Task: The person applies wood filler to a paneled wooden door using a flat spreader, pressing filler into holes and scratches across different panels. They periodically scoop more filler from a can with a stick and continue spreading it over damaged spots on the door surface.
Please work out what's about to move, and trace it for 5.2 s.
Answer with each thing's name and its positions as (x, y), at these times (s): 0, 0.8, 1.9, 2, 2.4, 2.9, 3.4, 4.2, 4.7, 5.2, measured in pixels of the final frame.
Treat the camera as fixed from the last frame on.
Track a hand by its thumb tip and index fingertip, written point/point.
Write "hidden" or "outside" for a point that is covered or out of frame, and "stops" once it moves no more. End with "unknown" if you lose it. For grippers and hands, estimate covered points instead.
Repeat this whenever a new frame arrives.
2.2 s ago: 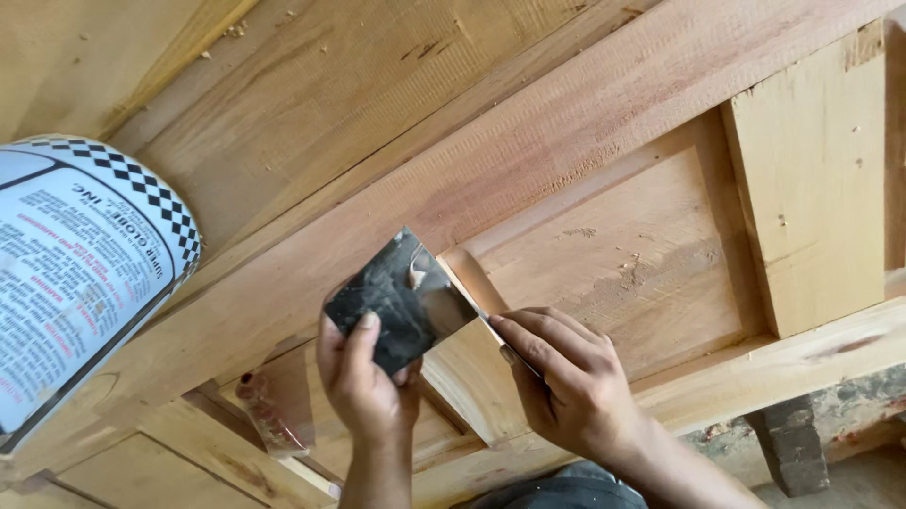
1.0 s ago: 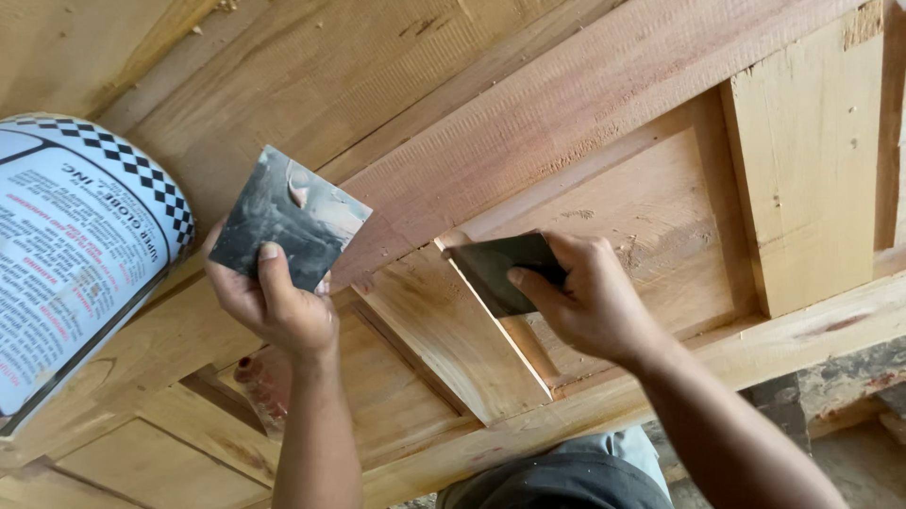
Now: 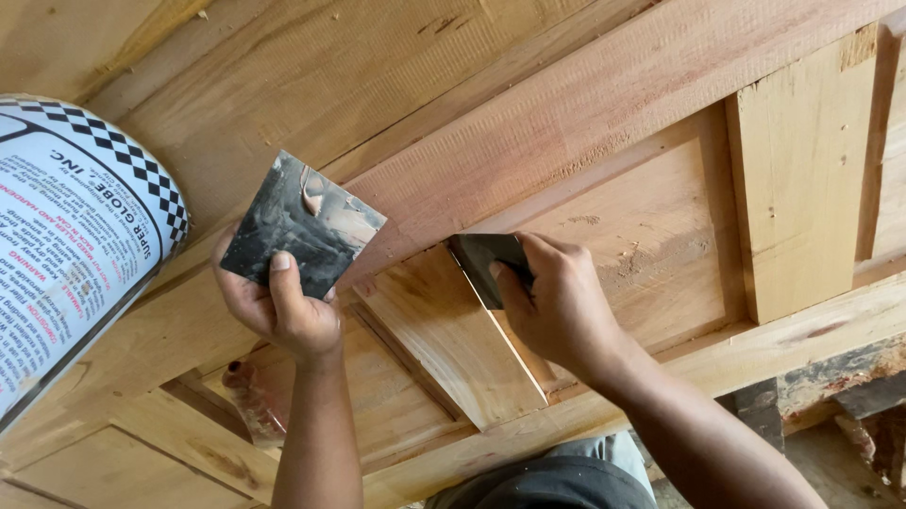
filler-smeared square metal scraper: (302, 228) (300, 231) (372, 276) (408, 289) (461, 335) (404, 342) (358, 338) (397, 332) (326, 308) (362, 321)
dark flat metal spreader: (490, 266) (492, 265) (526, 302) (505, 339) (575, 346) (471, 397) (464, 245) (483, 301) (478, 296) (485, 271)
left hand: (280, 255)/(258, 221) (280, 262)/(255, 227) (347, 295)/(328, 257) (374, 300)/(375, 270) (420, 317)/(439, 285) (379, 336)/(378, 294) (342, 351)/(331, 325) (378, 341)/(373, 312) (312, 325)/(297, 301) (344, 335)/(336, 312)
right hand: (499, 264)/(505, 268) (505, 274)/(505, 263) (542, 313)/(539, 295) (526, 339)/(516, 321) (580, 318)/(565, 296) (515, 407)/(487, 398) (485, 240)/(463, 231) (519, 300)/(477, 297) (493, 291)/(456, 291) (483, 265)/(461, 267)

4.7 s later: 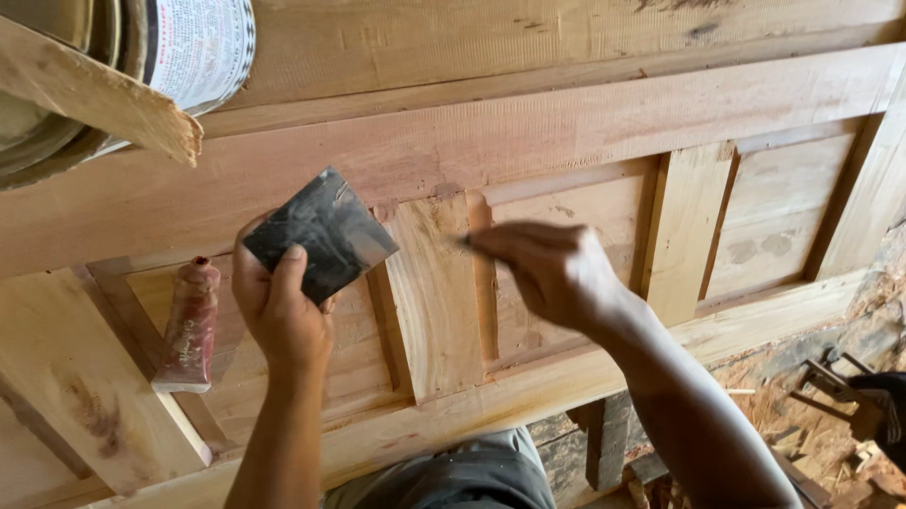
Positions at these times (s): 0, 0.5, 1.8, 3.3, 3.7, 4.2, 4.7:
filler-smeared square metal scraper: (320, 236) (343, 264) (378, 343) (354, 339) (365, 353) (463, 353) (444, 305)
dark flat metal spreader: (484, 246) (483, 235) (455, 462) (534, 393) (592, 377) (512, 461) (509, 433)
left hand: (302, 248)/(292, 221) (321, 272)/(317, 249) (355, 349)/(361, 314) (330, 349)/(334, 319) (345, 359)/(347, 320) (457, 342)/(469, 328) (435, 304)/(441, 279)
right hand: (497, 245)/(467, 238) (481, 231)/(464, 228) (462, 462)/(451, 442) (526, 401)/(526, 384) (595, 395)/(593, 382) (539, 502)/(514, 462) (520, 443)/(514, 425)

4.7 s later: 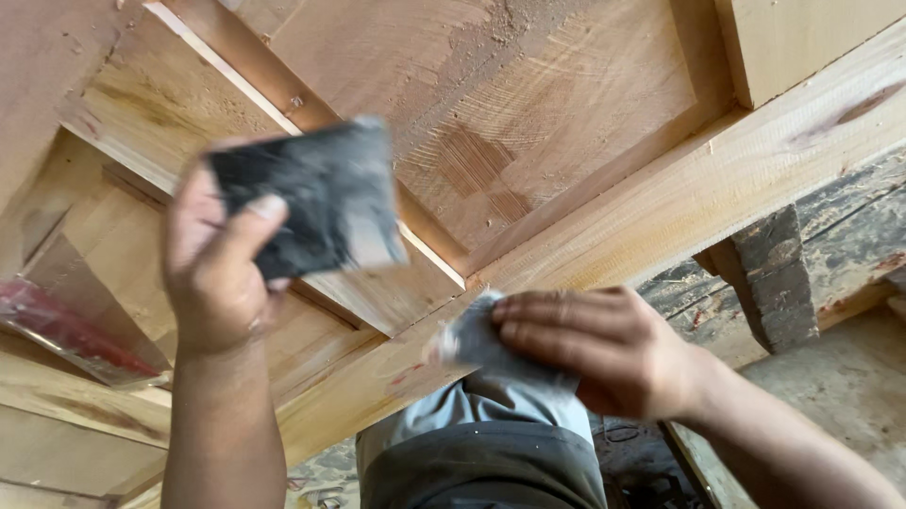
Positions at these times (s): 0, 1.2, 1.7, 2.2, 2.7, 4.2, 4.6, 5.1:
filler-smeared square metal scraper: (307, 199) (281, 180) (281, 180) (274, 180) (444, 245) (318, 279) (317, 291) (336, 302)
dark flat metal spreader: (503, 346) (512, 263) (472, 263) (514, 309) (573, 306) (485, 308) (511, 321) (513, 323)
left hand: (278, 207)/(283, 163) (253, 209)/(241, 163) (254, 217)/(233, 170) (251, 217)/(230, 162) (405, 252)/(411, 216) (294, 292)/(284, 253) (297, 306)/(290, 269) (311, 319)/(306, 279)
right hand: (526, 356)/(508, 332) (526, 278)/(523, 271) (494, 276)/(489, 270) (527, 306)/(521, 293) (593, 321)/(591, 301) (519, 321)/(487, 300) (508, 325)/(475, 308) (510, 337)/(481, 320)

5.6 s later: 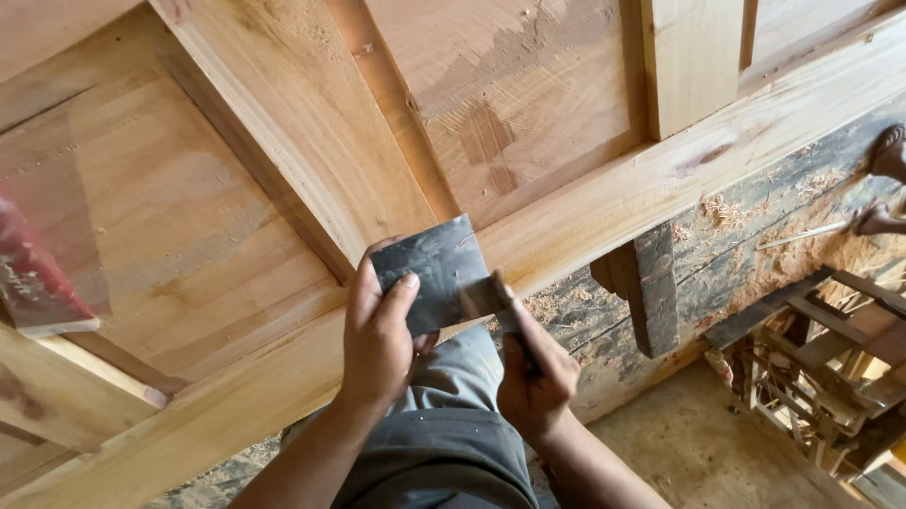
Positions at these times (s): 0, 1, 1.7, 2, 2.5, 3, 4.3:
filler-smeared square metal scraper: (435, 274) (399, 258) (304, 220) (314, 251) (321, 268) (351, 268) (381, 242)
dark flat metal spreader: (515, 322) (520, 261) (472, 289) (470, 294) (467, 295) (470, 321) (592, 215)
left hand: (409, 278)/(412, 250) (379, 258)/(390, 223) (279, 236)/(264, 190) (292, 267)/(284, 226) (299, 279)/(295, 240) (328, 279)/(322, 241) (356, 247)/(355, 210)
right hand: (515, 329)/(521, 299) (522, 263)/(508, 242) (478, 315)/(449, 285) (472, 314)/(442, 291) (477, 312)/(445, 290) (480, 326)/(454, 308) (608, 224)/(606, 215)

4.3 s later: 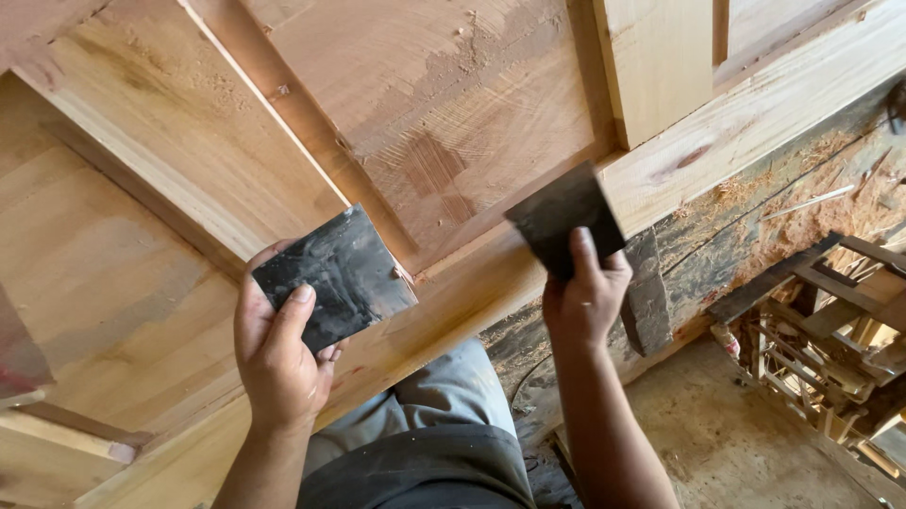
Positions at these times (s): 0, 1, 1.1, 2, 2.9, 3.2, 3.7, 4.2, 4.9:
filler-smeared square metal scraper: (334, 279) (356, 247) (356, 243) (339, 241) (347, 247) (342, 244) (226, 202) (229, 205) (232, 209)
dark flat metal spreader: (566, 222) (447, 282) (438, 294) (453, 280) (427, 344) (433, 333) (442, 269) (429, 260) (395, 261)
left hand: (305, 288)/(303, 246) (333, 246)/(344, 204) (334, 236)/(345, 195) (317, 237)/(333, 198) (325, 241)/(342, 210) (320, 238)/(339, 216) (204, 220)/(190, 170) (203, 226)/(192, 178) (209, 228)/(188, 180)
right hand: (583, 232)/(581, 222) (470, 296)/(442, 266) (467, 322)/(430, 291) (466, 297)/(443, 266) (471, 388)/(417, 359) (468, 373)/(429, 350) (463, 272)/(457, 255) (441, 268)/(439, 260) (418, 294)/(400, 268)

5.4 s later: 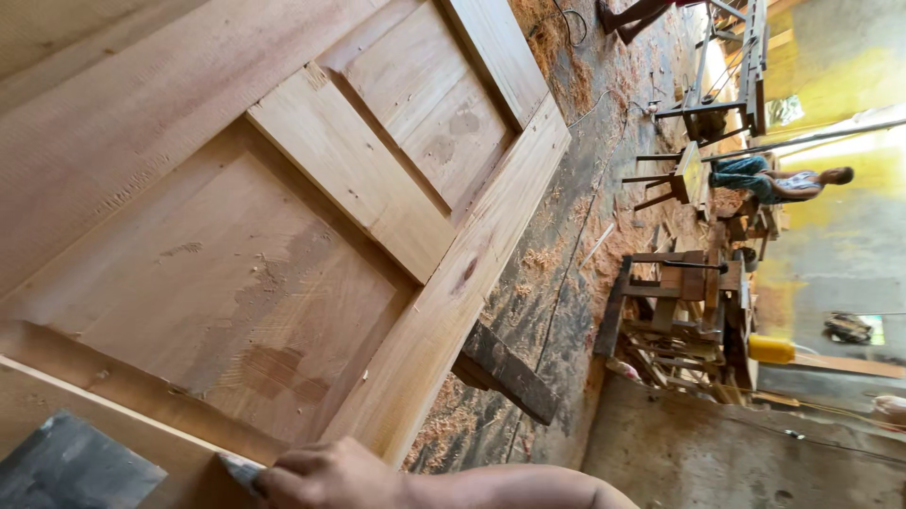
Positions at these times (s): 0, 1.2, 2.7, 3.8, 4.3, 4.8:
filler-smeared square metal scraper: (74, 469) outside outside (242, 440) (230, 457) (93, 460)
dark flat metal spreader: (243, 475) (327, 435) (319, 479) (363, 409) (359, 486) (334, 452)
left hand: (130, 448)/(111, 400) outside outside (221, 472)/(189, 429) (204, 466)/(210, 420) (69, 485)/(54, 438)
right hand: (269, 499)/(268, 482) (349, 424)/(312, 443) (333, 469)/(325, 470) (385, 407)/(369, 398) (410, 503)/(360, 502) (353, 448)/(326, 436)

